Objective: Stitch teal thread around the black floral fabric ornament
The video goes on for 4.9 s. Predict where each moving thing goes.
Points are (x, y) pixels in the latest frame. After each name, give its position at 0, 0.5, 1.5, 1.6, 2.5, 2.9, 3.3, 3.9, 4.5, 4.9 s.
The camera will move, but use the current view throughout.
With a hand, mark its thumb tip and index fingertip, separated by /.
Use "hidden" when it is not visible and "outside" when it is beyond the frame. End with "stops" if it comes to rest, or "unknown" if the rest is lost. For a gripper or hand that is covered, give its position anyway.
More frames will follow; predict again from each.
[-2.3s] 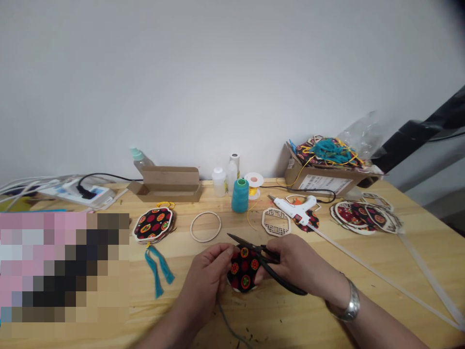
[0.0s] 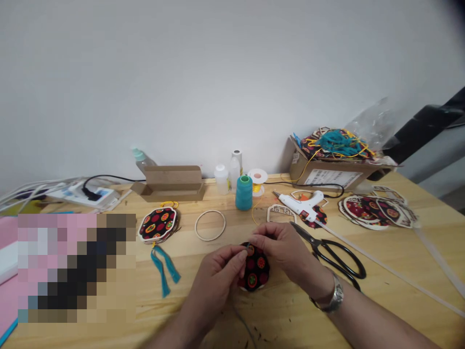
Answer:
teal thread bundle: (236, 306) (254, 242) (240, 258) (239, 258) (238, 288) (238, 289) (239, 292) (236, 319) (235, 313) (232, 307)
left hand: (247, 252)/(253, 258) (247, 253)/(252, 266) (243, 250)/(251, 255) (241, 249)/(249, 254) (242, 249)/(243, 253) (241, 248)/(243, 251) (240, 248)/(244, 251) (250, 257)/(252, 277) (246, 253)/(248, 271) (237, 246)/(240, 252)
right hand: (247, 239)/(251, 245) (274, 213)/(274, 226) (245, 290)/(244, 299) (244, 296)/(242, 305) outside outside outside (242, 255)/(243, 254) (246, 248)/(250, 258) (270, 217)/(269, 221)

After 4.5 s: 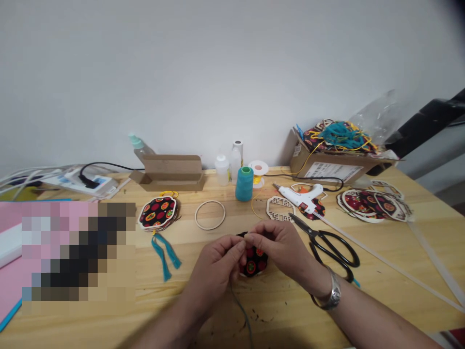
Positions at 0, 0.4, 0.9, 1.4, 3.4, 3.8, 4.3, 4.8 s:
teal thread bundle: (235, 296) (232, 290) (231, 286) (232, 288) (224, 288) (227, 292) (231, 285) (229, 278)
left hand: (246, 241)/(247, 258) (238, 234)/(241, 240) (234, 231)/(236, 236) (237, 234)/(239, 242) (228, 230)/(230, 238) (230, 231)/(239, 242) (230, 231)/(234, 236) (222, 225)/(225, 226)
right hand: (247, 237)/(250, 246) (271, 207)/(269, 211) (270, 218)/(272, 226) (285, 207)/(286, 214) unknown

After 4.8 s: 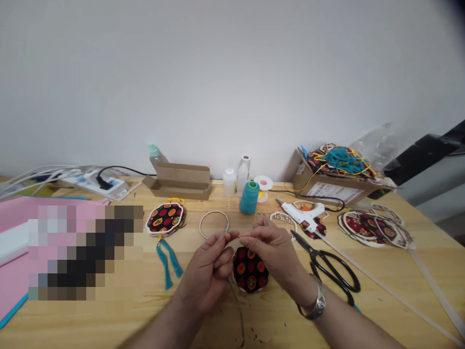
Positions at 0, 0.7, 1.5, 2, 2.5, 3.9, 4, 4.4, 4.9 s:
teal thread bundle: (234, 290) (237, 291) (242, 295) (240, 290) (240, 289) (239, 288) (239, 288) (240, 290) (249, 237)
left hand: (229, 236)/(232, 237) (233, 242)/(235, 249) (248, 256)/(252, 270) (236, 243)/(242, 244) (238, 241)/(240, 248) (242, 244)/(242, 254) (242, 244)/(243, 253) (243, 246)/(244, 256) (245, 249)/(251, 253)
right hand: (241, 238)/(240, 239) (265, 219)/(262, 213) (245, 242)/(248, 249) (249, 232)/(249, 236) (239, 243)/(239, 246) (240, 241)/(239, 244) (240, 242)/(237, 245) (241, 241)/(242, 247) (263, 219)/(260, 228)

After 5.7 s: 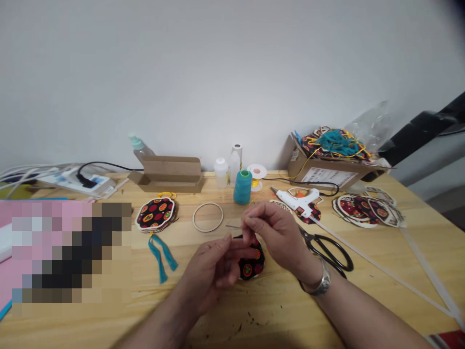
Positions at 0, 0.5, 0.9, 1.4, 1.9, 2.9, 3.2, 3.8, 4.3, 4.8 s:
black scissors: (324, 247) (324, 247) (324, 247) (324, 247) (324, 247) (324, 247) (324, 247) (314, 247) (307, 257) (283, 251)
teal thread bundle: (236, 228) (227, 230) (232, 264) (233, 278) (231, 289) (224, 301) stops
right hand: (248, 220)/(250, 225) (234, 286)/(235, 299) (234, 339)/(241, 348) outside (240, 263)/(248, 280) (235, 231)/(235, 240) (243, 217)/(246, 230) (325, 256)/(317, 245) (303, 268)/(311, 265) (266, 258)/(283, 261)

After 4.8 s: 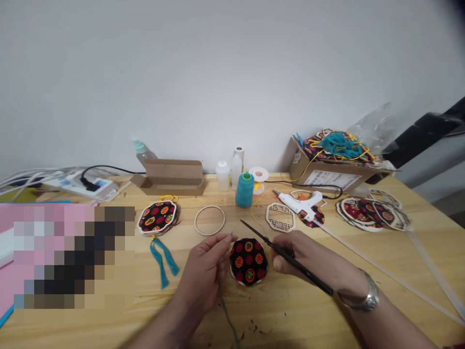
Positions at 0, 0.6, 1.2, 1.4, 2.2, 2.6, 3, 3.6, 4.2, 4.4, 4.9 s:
black scissors: (286, 256) (274, 261) (271, 260) (270, 261) (273, 263) (326, 281) (331, 277) (342, 269) stops
left hand: (232, 235)/(236, 238) (240, 239)/(242, 241) (239, 240)/(242, 241) (240, 241)/(242, 243) (232, 236)/(234, 237) (230, 235)/(233, 236) (215, 228)/(235, 236) (215, 229)/(237, 226) (242, 246)/(247, 237) (245, 247)/(250, 249) (244, 247)/(247, 263)
right hand: (268, 263)/(286, 266) (259, 273)/(275, 278) (259, 270)/(275, 276) (257, 270)/(273, 276) (267, 279)/(281, 276) (340, 291)/(338, 294) unknown

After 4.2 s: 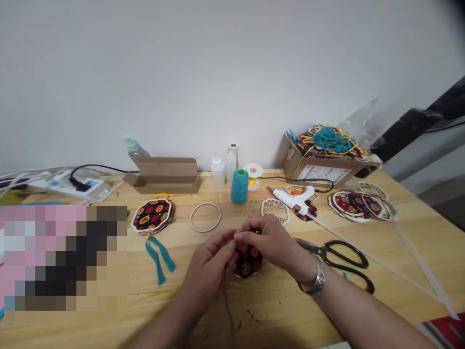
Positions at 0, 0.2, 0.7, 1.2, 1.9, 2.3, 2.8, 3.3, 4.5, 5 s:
teal thread bundle: (226, 295) (226, 296) (224, 300) (221, 297) (217, 282) (217, 282) (220, 285) (219, 283) (223, 283) (223, 282)
left hand: (237, 240)/(243, 231) (241, 241)/(246, 243) (240, 241)/(243, 256) (234, 236)/(237, 246) (231, 233)/(233, 244) (229, 233)/(230, 249) (230, 235)/(231, 247) (227, 233)/(228, 237) (228, 230)/(234, 225) (229, 230)/(233, 225)
right hand: (238, 235)/(237, 242) (237, 236)/(238, 243) (240, 230)/(240, 235) (253, 227)/(247, 229) (249, 184)/(250, 189) (254, 78)/(260, 86) unknown

